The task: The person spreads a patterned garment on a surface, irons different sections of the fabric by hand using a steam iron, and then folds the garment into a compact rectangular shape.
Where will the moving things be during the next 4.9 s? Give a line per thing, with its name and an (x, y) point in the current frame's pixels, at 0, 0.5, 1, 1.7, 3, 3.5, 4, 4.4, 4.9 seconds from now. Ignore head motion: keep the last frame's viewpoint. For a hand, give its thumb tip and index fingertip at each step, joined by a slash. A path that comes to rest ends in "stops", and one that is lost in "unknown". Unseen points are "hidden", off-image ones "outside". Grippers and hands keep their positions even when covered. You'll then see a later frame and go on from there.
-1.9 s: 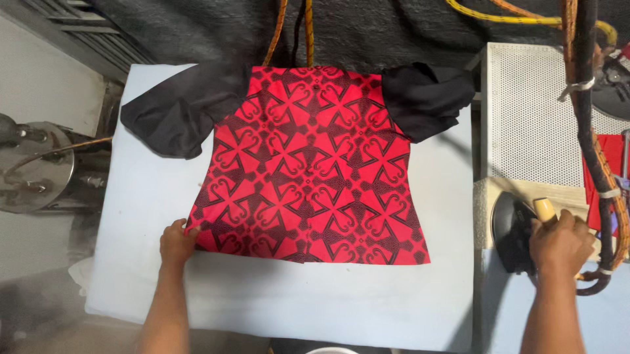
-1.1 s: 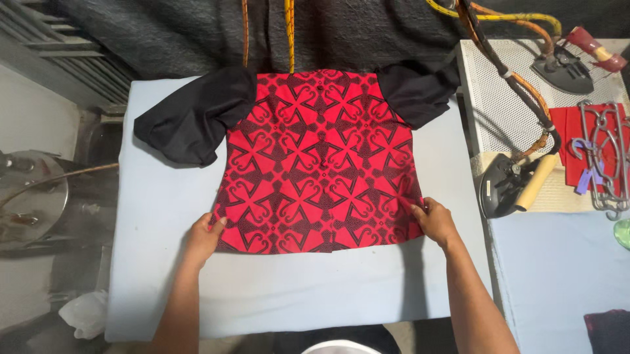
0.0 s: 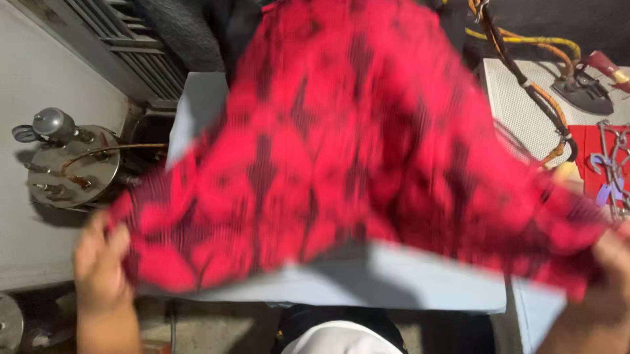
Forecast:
red patterned blouse with black sleeves: (349, 133) (326, 199) (314, 207) (311, 205) (555, 141) (351, 133) (329, 134) (345, 137) (346, 146)
left hand: (122, 231)/(122, 212) (210, 256)/(203, 254) (263, 208)/(262, 205) (261, 141)/(256, 129) unknown
right hand: (586, 253)/(565, 237) (417, 205)/(422, 205) (380, 145)/(383, 140) (374, 151)/(383, 133) (570, 206)/(605, 184) (281, 220)/(274, 189) (410, 211)/(415, 206) (444, 223)/(453, 229) (451, 228)/(452, 229)

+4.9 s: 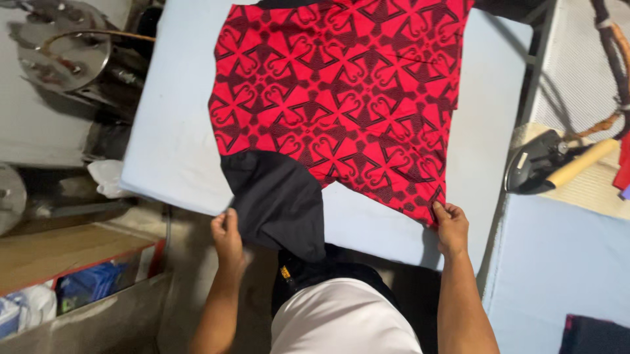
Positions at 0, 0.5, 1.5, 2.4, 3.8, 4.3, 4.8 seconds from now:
left hand: (232, 213)/(233, 216) (226, 229)/(223, 234) (365, 190)/(374, 161) (377, 198)/(384, 166) (405, 127)/(401, 133) (403, 128)/(400, 133) (415, 127)/(411, 123)
right hand: (437, 203)/(439, 205) (434, 212)/(437, 218) (445, 182)/(450, 186) (446, 131)/(454, 135) (446, 127)/(452, 130) (445, 123)/(453, 127) (419, 140)/(422, 137)

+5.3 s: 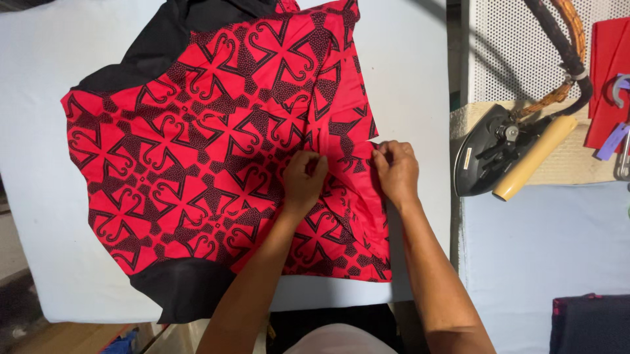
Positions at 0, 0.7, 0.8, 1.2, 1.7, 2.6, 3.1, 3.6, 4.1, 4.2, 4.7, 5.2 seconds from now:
red patterned blouse with black sleeves: (224, 150) (221, 151) (221, 151) (219, 152) (220, 151) (238, 140) (243, 140) (234, 158) stops
left hand: (324, 157)/(319, 159) (311, 161)/(309, 165) (308, 164)/(306, 167) (305, 166)/(302, 171) (305, 169)/(302, 171) (349, 127)/(360, 113) (379, 111)/(379, 91) (315, 219)/(309, 188) (312, 228)/(305, 193) (312, 228)/(304, 193) (343, 234)/(337, 199) (355, 241)/(352, 201)
right hand: (375, 150)/(382, 151) (366, 132)/(379, 130) (369, 127)/(379, 128) (367, 147)/(384, 142) (373, 152)/(381, 150) (384, 242)/(401, 242) (392, 249)/(406, 254) (332, 173)/(339, 151) (365, 214)/(386, 188) (373, 228)/(396, 203) (353, 202)/(363, 173) (377, 196)/(386, 166)

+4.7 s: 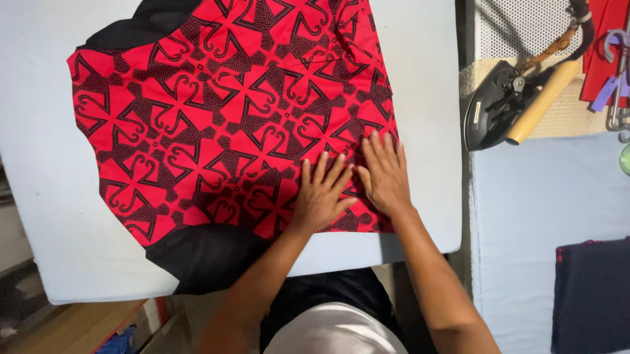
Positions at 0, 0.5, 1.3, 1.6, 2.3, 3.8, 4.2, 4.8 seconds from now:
red patterned blouse with black sleeves: (238, 120) (238, 120) (238, 120) (238, 120) (249, 125) (251, 118) (247, 104) (245, 118)
steam iron with yellow handle: (509, 104) (509, 104) (509, 104) (519, 119) (316, 179) (369, 191) (346, 192) (387, 153)
left hand: (354, 200)/(348, 165) (364, 208)/(361, 168) (414, 206)/(414, 165) (378, 228)/(380, 202) (172, 217)/(170, 227) (167, 216)/(168, 223) (169, 214)/(170, 219) (132, 183)/(131, 181)
right hand: (362, 168)/(372, 139) (385, 162)/(392, 132) (507, 176)/(512, 144) (539, 132)/(532, 124) (294, 178)/(313, 162) (361, 192)/(364, 180) (338, 191)/(343, 179) (381, 140)/(398, 139)

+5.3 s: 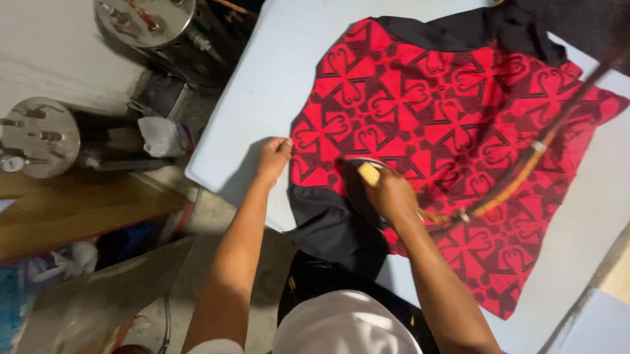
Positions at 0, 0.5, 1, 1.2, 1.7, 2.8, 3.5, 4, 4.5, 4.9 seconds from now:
red patterned blouse with black sleeves: (428, 148) (444, 126) (439, 112) (440, 106) (446, 107) (422, 143) (421, 125) (401, 116) (414, 122) (398, 131)
steam iron with yellow handle: (379, 192) (404, 185) (512, 229) (526, 225) (539, 201) (392, 163) (491, 239) (492, 266) (449, 257) (536, 278)
left hand: (290, 143)/(292, 146) (303, 136)/(299, 135) (568, 121)/(583, 119) (592, 122)/(596, 121) (599, 120)/(610, 115) (285, 107)/(286, 109) (307, 135)/(300, 139) (299, 126)/(287, 132) (313, 133)/(300, 139) (311, 133)/(294, 143)
right hand: (368, 183)/(381, 175) (400, 177)/(406, 172) (523, 220)/(537, 214) (535, 214)/(549, 214) (562, 187)/(570, 188) (387, 151)/(398, 142) (512, 218)/(519, 223) (505, 264)/(521, 264) (455, 258)/(462, 255) (568, 270)/(582, 283)

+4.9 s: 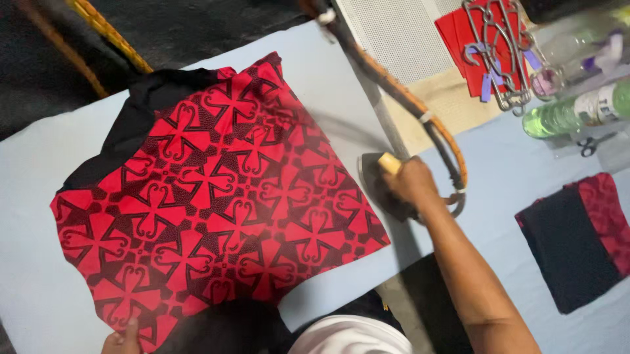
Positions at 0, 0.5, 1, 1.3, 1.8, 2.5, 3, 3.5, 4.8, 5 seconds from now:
red patterned blouse with black sleeves: (212, 206) (229, 226) (222, 227) (194, 214) (224, 266) (216, 257) (213, 220) (209, 222) stops
steam iron with yellow handle: (394, 185) (404, 158) (415, 129) (403, 121) stops
left hand: (136, 308)/(136, 329) (137, 341)/(128, 351) (138, 345)/(132, 353) (128, 325)/(127, 336) outside (238, 158)/(231, 150) (262, 107)/(254, 109) (266, 104)/(258, 107) (179, 174)/(165, 169) (192, 178)/(186, 166)
right hand: (385, 178)/(401, 172) (351, 149)/(379, 149) (351, 178)/(368, 171) (334, 210)/(353, 202) (379, 271)/(393, 254) (324, 191)/(332, 184) (331, 191)/(339, 191) (319, 192)/(329, 186) (269, 152)/(271, 125) (268, 146)/(269, 120)

